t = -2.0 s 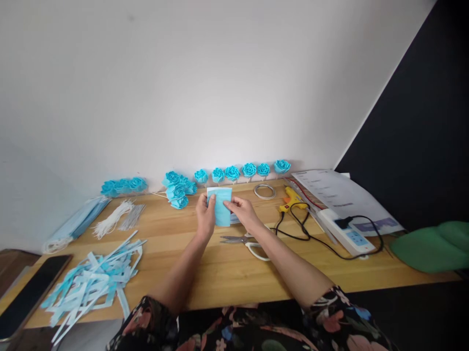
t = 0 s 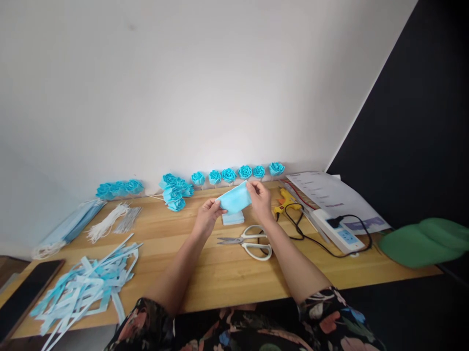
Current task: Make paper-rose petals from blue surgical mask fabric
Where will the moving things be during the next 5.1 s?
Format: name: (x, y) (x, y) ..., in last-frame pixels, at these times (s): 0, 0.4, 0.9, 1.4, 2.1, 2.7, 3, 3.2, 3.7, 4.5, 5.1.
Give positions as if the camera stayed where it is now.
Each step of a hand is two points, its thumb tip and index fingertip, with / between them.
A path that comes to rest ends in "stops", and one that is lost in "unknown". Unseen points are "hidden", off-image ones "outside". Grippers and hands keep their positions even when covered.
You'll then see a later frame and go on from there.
blue mask fabric piece: (235, 199) (235, 200) (222, 206) (217, 202) (215, 207) (224, 216) (222, 211) (213, 204) (200, 198) (195, 197) (196, 198)
white-handled scissors: (244, 242) (244, 242) (244, 242) (244, 242) (244, 242) (244, 242) (244, 242) (244, 242) (243, 244) (229, 248) (223, 245)
left hand: (220, 201)/(219, 204) (220, 202)/(219, 204) (228, 207)/(227, 204) (209, 195)/(211, 191) (207, 196)/(208, 198) (227, 205)/(225, 201) (222, 202)/(221, 200) (211, 197)/(212, 195) (197, 191)/(199, 191) (189, 190)/(193, 191) (189, 191)/(194, 192)
right hand: (249, 184)/(246, 187) (248, 184)/(246, 188) (225, 204)/(222, 206) (221, 210)/(220, 199) (217, 209)/(217, 207) (226, 200)/(227, 200) (239, 199)/(236, 197) (251, 221)/(248, 218) (253, 251)/(236, 240) (233, 248)/(220, 249) (222, 244)/(214, 247)

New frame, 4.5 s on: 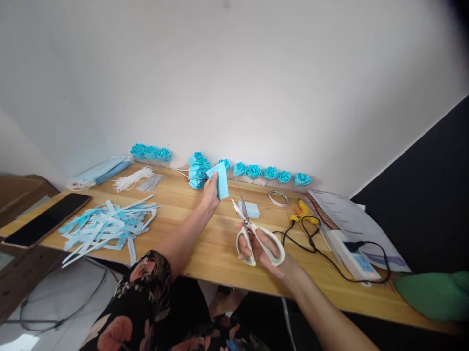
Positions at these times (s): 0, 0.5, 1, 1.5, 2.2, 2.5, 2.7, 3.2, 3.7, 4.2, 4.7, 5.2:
blue mask fabric piece: (220, 179) (221, 181) (222, 181) (223, 181) (224, 182) (224, 183) (225, 183) (223, 182) (222, 181) (224, 182) (228, 185) (228, 185)
white-handled scissors: (249, 231) (242, 227) (238, 222) (239, 217) (238, 214) (238, 213) (240, 213) (240, 215) (238, 217) (238, 214) (242, 212) (243, 211)
right hand: (257, 230)/(241, 228) (246, 224)/(235, 225) (240, 217)/(231, 221) (239, 214)/(231, 215) (240, 209)/(231, 212) (241, 208)/(230, 210) (243, 208)/(231, 210) (243, 210)/(233, 215) (242, 211)/(230, 215) (242, 208)/(234, 217) (248, 205)/(239, 215) (250, 204)/(240, 211)

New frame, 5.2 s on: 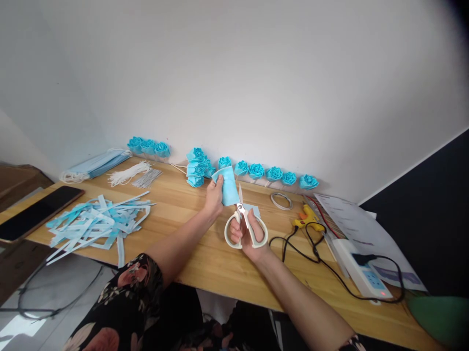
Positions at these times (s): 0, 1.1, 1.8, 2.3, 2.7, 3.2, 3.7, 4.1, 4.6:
left hand: (223, 173)/(225, 179) (228, 175)/(226, 177) (230, 175)/(228, 177) (228, 175)/(227, 178) (230, 177)/(228, 180) (227, 175)/(227, 181) (224, 174)/(224, 177) (229, 177)/(228, 181) (234, 180)/(233, 185)

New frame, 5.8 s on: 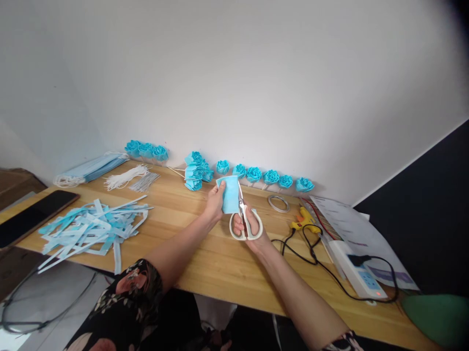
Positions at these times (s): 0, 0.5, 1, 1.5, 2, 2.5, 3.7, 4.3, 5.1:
right hand: (246, 206)/(238, 206) (249, 205)/(239, 212) (248, 205)/(239, 212) (248, 206)/(237, 210) (249, 205)/(238, 208) (247, 206)/(235, 206) (251, 203)/(242, 199) (249, 204)/(242, 196) (249, 205)/(237, 205)

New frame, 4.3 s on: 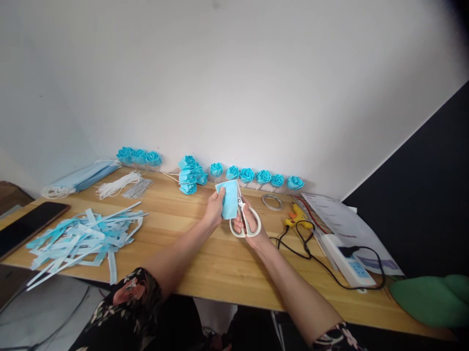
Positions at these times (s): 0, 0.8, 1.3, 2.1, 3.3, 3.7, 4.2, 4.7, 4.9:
blue mask fabric piece: (229, 198) (225, 197) (225, 196) (229, 200) (234, 203) (232, 202) (217, 189) (224, 193) (236, 207)
white-handled scissors: (242, 209) (239, 211) (242, 209) (244, 207) (246, 206) (247, 206) (254, 215) (230, 252) (230, 252)
left hand: (226, 185)/(227, 193) (224, 185)/(223, 188) (227, 186)/(225, 189) (232, 190)/(231, 194) (240, 196)/(242, 202) (235, 192)/(233, 195) (217, 179)/(217, 180) (226, 184)/(224, 185) (240, 195)/(238, 195)
right hand: (243, 204)/(235, 197) (243, 205)/(231, 206) (246, 204)/(233, 203) (248, 202)/(237, 197) (252, 201)/(241, 211) (255, 200)/(246, 209) (249, 219)/(249, 209) (241, 238)/(235, 226) (256, 209)/(256, 196)

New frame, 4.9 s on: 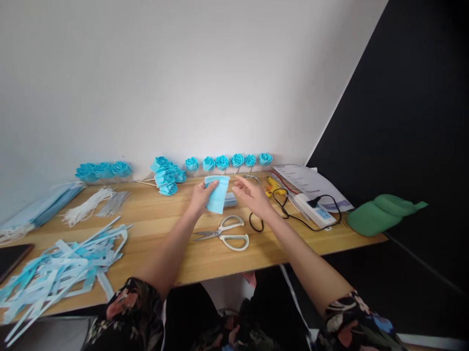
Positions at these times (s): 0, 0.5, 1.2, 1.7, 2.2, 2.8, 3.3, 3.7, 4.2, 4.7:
blue mask fabric piece: (217, 193) (225, 180) (228, 185) (228, 185) (226, 184) (226, 185) (226, 185) (226, 184) (227, 184) (220, 180)
left hand: (218, 181)/(217, 182) (220, 183)/(218, 187) (213, 180)/(212, 187) (214, 179)/(212, 185) (212, 179)/(209, 185) (213, 180)/(211, 186) (212, 179)/(211, 186) (212, 179)/(212, 183) (214, 180)/(213, 185) (197, 173)/(194, 178)
right hand: (233, 190)/(231, 178) (235, 168)/(234, 174) (242, 176)/(241, 182) (242, 176)/(241, 181) (237, 181)/(235, 181) (239, 179)/(241, 186) (238, 180)/(241, 184) (239, 179)/(241, 186) (241, 178)/(243, 185) (244, 176)/(242, 182)

